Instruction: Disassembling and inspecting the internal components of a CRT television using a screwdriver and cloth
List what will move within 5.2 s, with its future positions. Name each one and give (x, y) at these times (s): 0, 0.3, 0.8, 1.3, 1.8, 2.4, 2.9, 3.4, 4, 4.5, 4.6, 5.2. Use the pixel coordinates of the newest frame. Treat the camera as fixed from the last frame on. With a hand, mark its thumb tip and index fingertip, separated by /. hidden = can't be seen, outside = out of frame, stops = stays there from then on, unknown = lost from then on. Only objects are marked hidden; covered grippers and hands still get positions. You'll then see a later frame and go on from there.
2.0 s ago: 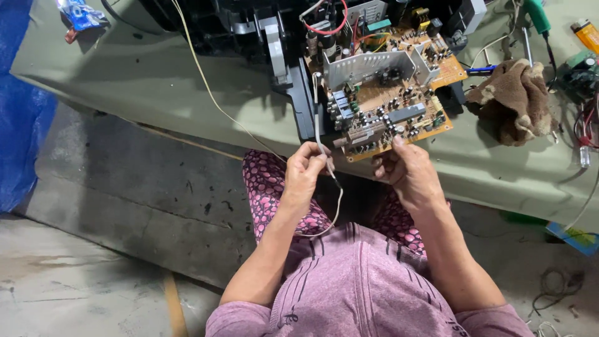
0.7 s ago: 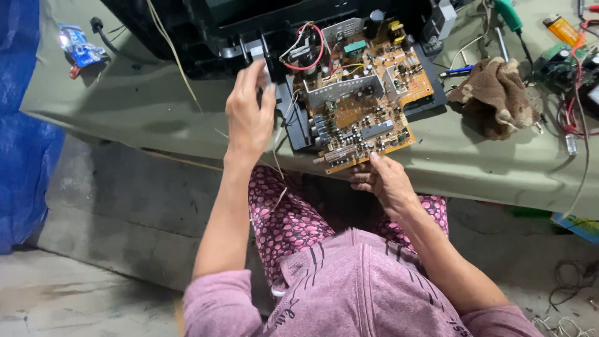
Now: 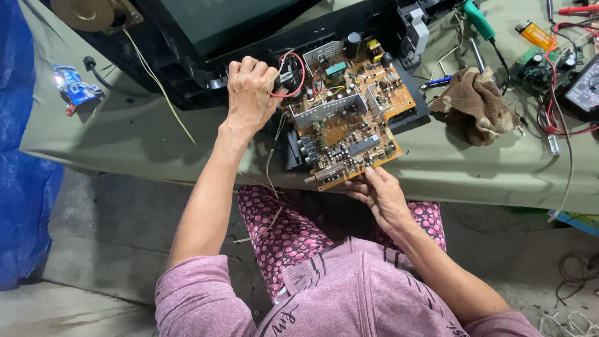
left hand: (283, 90)/(271, 83) (283, 91)/(270, 86) (292, 98)/(275, 92) (282, 88)/(273, 84) (281, 84)/(270, 80) (281, 90)/(273, 79) (273, 89)/(267, 83) (271, 113)/(266, 107) (311, 109)/(304, 92) (316, 100)/(316, 98) (315, 100)/(316, 99) (311, 100)/(309, 104)
right hand: (366, 167)/(358, 171) (370, 168)/(362, 167) (387, 166)/(378, 170) (378, 166)/(376, 175) (365, 171)/(364, 181) (367, 169)/(364, 178) (362, 177)/(355, 189) (366, 170)/(356, 182) (368, 118)/(362, 109) (350, 95)/(339, 91) (346, 89)/(341, 86) (317, 88)/(313, 84)

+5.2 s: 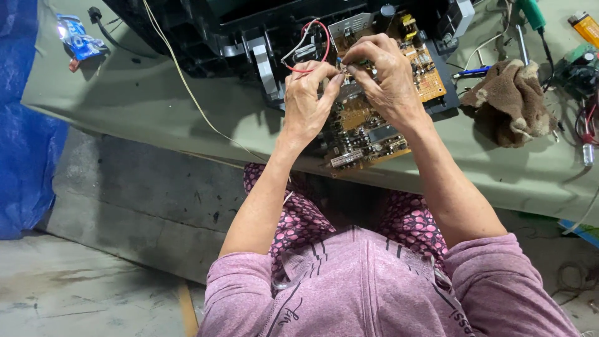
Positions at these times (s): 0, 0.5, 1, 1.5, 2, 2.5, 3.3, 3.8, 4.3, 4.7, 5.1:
left hand: (340, 78)/(336, 83) (326, 86)/(324, 80) (297, 68)/(299, 59) (318, 73)/(318, 53) (329, 77)/(329, 66) (320, 66)/(326, 61) (324, 59)/(331, 57) (311, 54)/(324, 58) (325, 59)/(328, 59) (320, 62)/(324, 61) (320, 73)/(324, 79)
right hand: (348, 65)/(345, 60) (359, 65)/(352, 61) (362, 57)/(357, 34) (336, 58)/(330, 54) (330, 45)/(332, 52) (327, 30)/(328, 37) (332, 27)/(333, 35) (323, 29)/(326, 39) (331, 29)/(332, 37) (332, 33)/(334, 15) (328, 70)/(325, 63)

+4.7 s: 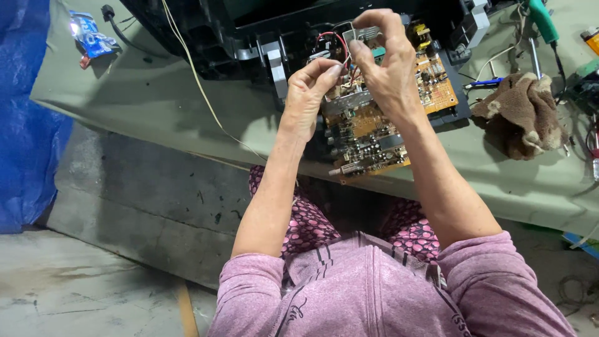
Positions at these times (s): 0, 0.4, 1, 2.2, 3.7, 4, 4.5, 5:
red and white wire pair: (345, 54) (340, 58) (343, 61) (311, 70) (333, 62) (336, 62) stops
left hand: (339, 69)/(343, 69) (339, 80)/(341, 86) (342, 90)/(346, 91) (294, 79)/(295, 77) (337, 96)/(342, 92) (346, 95)/(343, 91) (341, 103)/(347, 99) (348, 95)/(348, 89)
right hand: (355, 41)/(357, 24) (347, 78)/(345, 70) (353, 88)/(350, 83) (311, 83)/(318, 45) (363, 96)/(346, 74) (354, 92)/(350, 81) (355, 84)/(356, 82) (353, 82)/(355, 82)

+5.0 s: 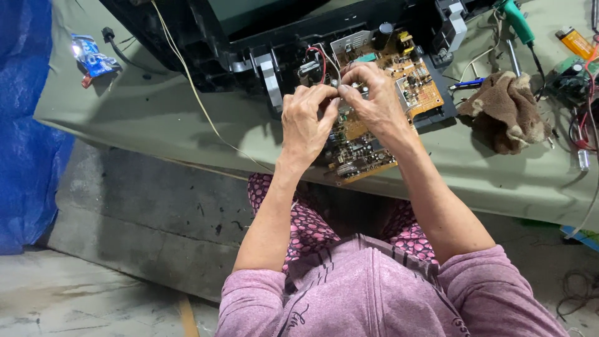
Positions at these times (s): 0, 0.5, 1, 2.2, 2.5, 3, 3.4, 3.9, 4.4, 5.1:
left hand: (337, 101)/(337, 95) (338, 102)/(337, 98) (330, 97)/(332, 96) (330, 89)/(331, 87) (328, 86)/(332, 83) (338, 87)/(339, 86) (338, 90)/(340, 90) (326, 88)/(330, 86) (329, 95)/(330, 93) (328, 99)/(330, 98)
right hand: (341, 88)/(343, 88) (351, 94)/(331, 79) (338, 89)/(331, 82) (333, 56)/(338, 61) (335, 54)/(336, 60) (347, 58)/(350, 66) (347, 60)/(349, 66) (343, 57)/(343, 64) (334, 91)/(336, 83) (337, 92)/(340, 86)

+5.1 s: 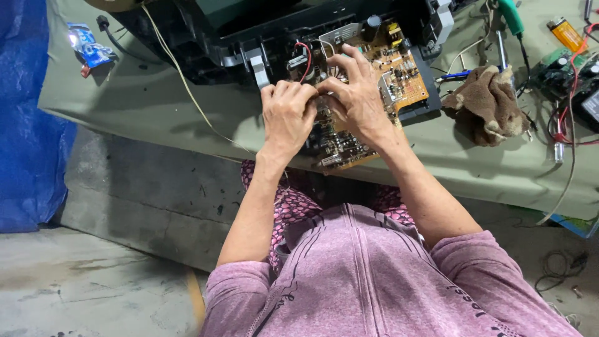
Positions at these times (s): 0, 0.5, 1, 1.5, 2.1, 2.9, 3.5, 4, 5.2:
left hand: (312, 99)/(313, 99) (316, 101)/(314, 98) (312, 100)/(311, 97) (307, 99)/(307, 99) (296, 89)/(298, 85) (337, 79)/(334, 68) (343, 80)/(343, 76) (351, 83)/(350, 80) (246, 168)/(246, 161)
right hand: (320, 93)/(322, 88) (325, 97)/(323, 91) (322, 89)/(319, 90) (328, 91)/(318, 90) (356, 69)/(353, 51) (349, 67)/(347, 64) (353, 77)/(349, 70) (374, 105)/(374, 84) (363, 197)/(358, 193)

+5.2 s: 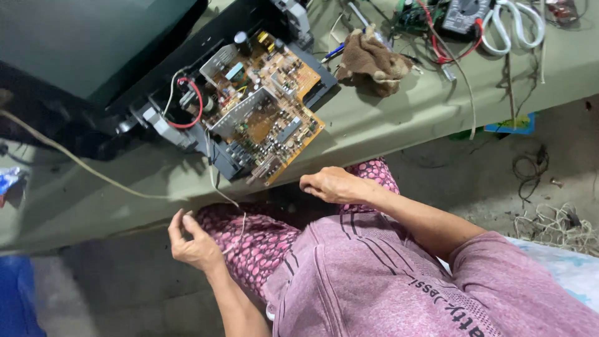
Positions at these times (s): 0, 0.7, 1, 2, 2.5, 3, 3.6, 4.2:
left hand: (186, 217)/(181, 210) (242, 269)/(241, 270) (238, 262)/(237, 260) (181, 195)/(185, 187) (183, 193)/(190, 181) (185, 192)/(195, 183) (157, 222)/(153, 231) (206, 148)/(203, 138)
right hand: (308, 190)/(303, 190) (332, 194)/(333, 198) (334, 186)/(342, 184) (282, 130)/(269, 120) (298, 115)/(285, 106) (309, 84)/(297, 75) (318, 90)/(310, 72) (283, 138)/(277, 111)

